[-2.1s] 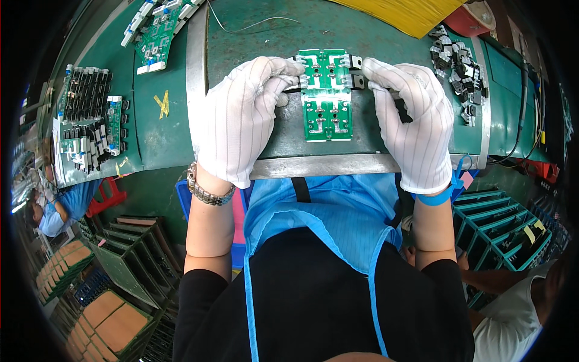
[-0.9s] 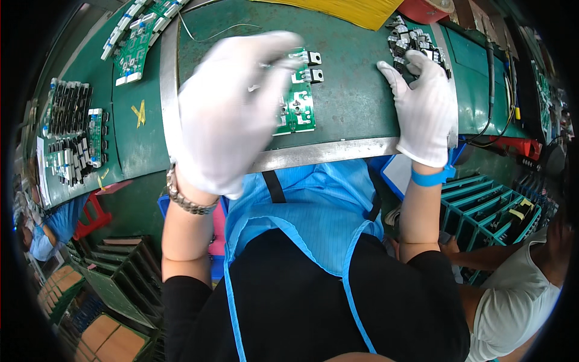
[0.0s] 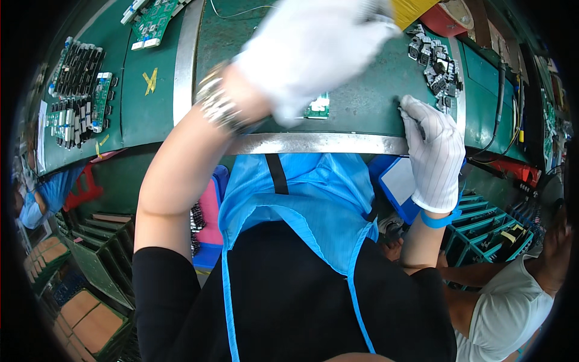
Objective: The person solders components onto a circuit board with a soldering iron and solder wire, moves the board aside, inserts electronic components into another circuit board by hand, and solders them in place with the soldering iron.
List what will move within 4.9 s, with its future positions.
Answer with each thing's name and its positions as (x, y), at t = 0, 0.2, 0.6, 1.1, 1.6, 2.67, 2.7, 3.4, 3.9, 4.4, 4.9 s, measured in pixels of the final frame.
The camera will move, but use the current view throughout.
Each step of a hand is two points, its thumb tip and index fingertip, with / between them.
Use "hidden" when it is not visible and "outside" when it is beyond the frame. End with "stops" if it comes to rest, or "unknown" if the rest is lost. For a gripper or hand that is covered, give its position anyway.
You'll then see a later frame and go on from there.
green circuit board: (318, 107) (318, 107) (318, 107) (318, 107) (318, 107) (318, 107) (318, 107) (318, 107) (318, 107) (318, 107) (306, 79)
black power transistor: hidden hidden (273, 82) (286, 86) (285, 87) (276, 85) stops
black power transistor: (398, 101) (357, 87) (334, 81) (328, 86) (327, 84) (335, 86) stops
black power transistor: hidden hidden hidden hidden hidden hidden hidden hidden (215, 90) (229, 100) (256, 102)
black power transistor: hidden hidden hidden hidden hidden (431, 113) (431, 113) (369, 99) (336, 105) stops
left hand: (380, 55)/(378, 24) (268, 66)/(264, 44) (254, 88)/(259, 73) (270, 96)/(277, 81) (267, 100)/(277, 84) (389, 116)/(396, 91) (387, 115)/(393, 95) (248, 92)/(260, 78) (193, 84)/(231, 66) (244, 99)/(242, 68) (272, 104)/(278, 84)
right hand: (410, 116)/(410, 100) (367, 101)/(372, 86) (349, 97)/(341, 83) (350, 98)/(342, 84) (342, 99)/(333, 83) (444, 112)/(453, 102) (443, 113)/(453, 103) (370, 105)/(380, 94) (347, 119)/(343, 102) (354, 118)/(345, 103) (362, 124)/(333, 103)

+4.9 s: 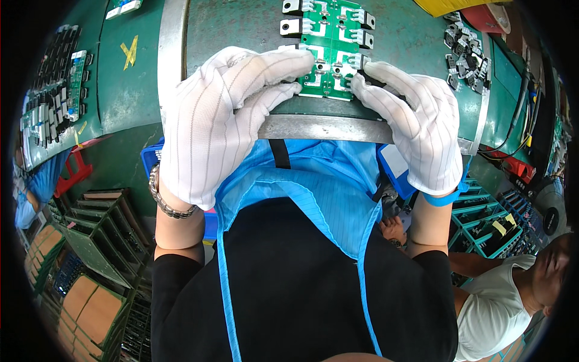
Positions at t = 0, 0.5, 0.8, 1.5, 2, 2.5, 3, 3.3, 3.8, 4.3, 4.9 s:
yellow tape-wrapped pad: (450, 5) (450, 5) (450, 5) (450, 5) (450, 5) (450, 5) (450, 5) outside (396, 181) (339, 76) (335, 72)
black power transistor: (268, 76) (295, 80) (292, 79) (293, 77) (291, 77) (288, 78) (290, 79) (290, 79) hidden hidden hidden
left hand: (285, 78)/(296, 53) (278, 76)/(288, 58) (275, 70)/(286, 56) (279, 69)/(271, 56) (278, 73)/(269, 59) (272, 71)/(266, 61) (236, 58)/(225, 45) (236, 74)/(225, 46) (265, 147)/(321, 135) (326, 162)/(359, 130) (349, 143)/(361, 115)
right hand: (386, 108)/(358, 81) (381, 104)/(365, 78) (383, 104)/(367, 78) (384, 105)/(370, 81) (382, 106)/(368, 79) (383, 103)/(370, 80) (482, 41)/(508, 36) outside/(451, 4) (480, 129)/(506, 99) outside (306, 19)/outside

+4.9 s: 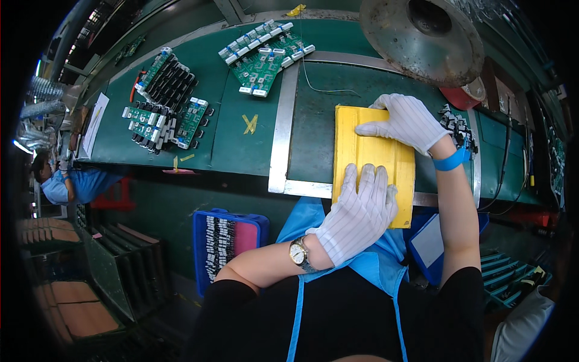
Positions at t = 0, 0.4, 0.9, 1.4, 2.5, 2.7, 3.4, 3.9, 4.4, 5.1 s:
green circuit board: hidden hidden hidden (392, 128) (385, 138) stops
yellow tape-wrapped pad: (374, 163) (374, 163) (375, 161) (376, 143) (360, 140) stops
black power transistor: hidden hidden hidden (386, 106) (378, 117) stops
black power transistor: hidden hidden hidden (355, 144) (366, 155) stops
left hand: (383, 208)/(389, 188) (378, 206)/(387, 189) (366, 222)/(381, 199) (323, 147)/(349, 130) (364, 159)/(380, 101) (361, 161)/(368, 104) (374, 161)/(383, 103) (373, 161)/(386, 104) (368, 159)/(382, 102) (373, 171)/(378, 97)
right hand: (357, 130)/(379, 110) (357, 125)/(380, 116) (377, 140)/(382, 119) (421, 138)/(422, 126) (392, 167)/(404, 114) (393, 173)/(412, 104) (388, 170)/(406, 105) (382, 163)/(405, 100) (396, 163)/(417, 104) (399, 162)/(419, 105)

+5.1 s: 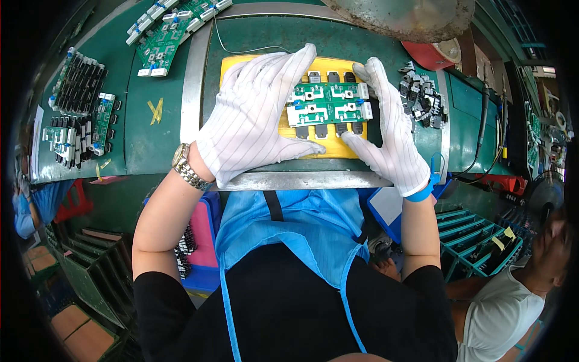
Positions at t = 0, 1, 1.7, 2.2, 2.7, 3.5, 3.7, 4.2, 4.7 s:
soldering iron: (486, 100) (488, 106) (487, 126) (401, 145) (459, 116) (436, 177) (421, 183) (399, 176) (394, 170)
solder wire: (240, 52) (240, 52) (296, 108) (344, 164) (289, 162) (315, 137) (318, 139) (328, 141) (334, 143)
left hand: (311, 146)/(314, 52) (264, 111)/(237, 30) (258, 35)/(265, 32) (302, 140)/(323, 134) (256, 176)/(249, 177) (281, 159)/(290, 133) (277, 156)/(291, 145) (296, 163)/(304, 141) (287, 164)/(303, 146)
right hand: (346, 133)/(374, 61) (495, 118)/(491, 121) (499, 159)/(495, 142) (368, 188)/(380, 178) (456, 98)/(463, 82) (440, 214)/(460, 174) (417, 233)/(437, 187) (395, 215)/(412, 180) (385, 204)/(397, 184)

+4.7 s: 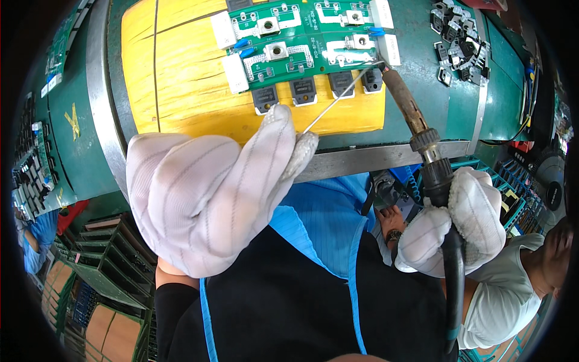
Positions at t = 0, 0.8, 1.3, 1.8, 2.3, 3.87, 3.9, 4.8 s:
soldering iron: (433, 165) (434, 162) (446, 166) (442, 157) (460, 163) (454, 91) (455, 90) (454, 95)
solder wire: (330, 105) (327, 106) (319, 112) (318, 111) (363, 149) (358, 145) (357, 146) (349, 135)
left hand: (254, 144)/(270, 127) (260, 139)/(273, 125) (257, 149)/(269, 141) (258, 148)/(261, 139) (304, 161)/(314, 146) (304, 154)/(317, 143) (304, 153)/(318, 143) (284, 144)/(297, 133)
right hand: (410, 208)/(434, 189) (420, 217)/(448, 192) (423, 219)/(452, 188) (433, 196)/(457, 169) (473, 220)/(483, 185) (417, 121)/(444, 74) (418, 120)/(445, 74) (440, 123)/(469, 82)

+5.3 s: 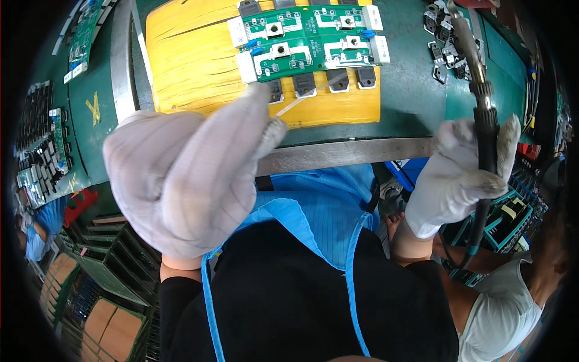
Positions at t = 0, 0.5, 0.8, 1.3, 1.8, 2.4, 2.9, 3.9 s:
soldering iron: (485, 122) (435, 151) (428, 149) (443, 160) (429, 144) (434, 139) (433, 140) (445, 143)
solder wire: (294, 104) (301, 81) (305, 79) (300, 77) (308, 77) (295, 76) stops
left hand: (266, 129)/(258, 111) (253, 102)/(256, 84) (258, 102)/(268, 80) (256, 105)/(258, 78) (265, 102)/(271, 79) (244, 96)/(255, 77) stops
right hand: (512, 195)/(502, 110) (442, 177)/(449, 149) (430, 180)/(439, 149) (451, 195)/(448, 157) (433, 169)/(440, 143) (464, 152)/(451, 149) (447, 157)/(448, 140) (460, 164)/(465, 137)

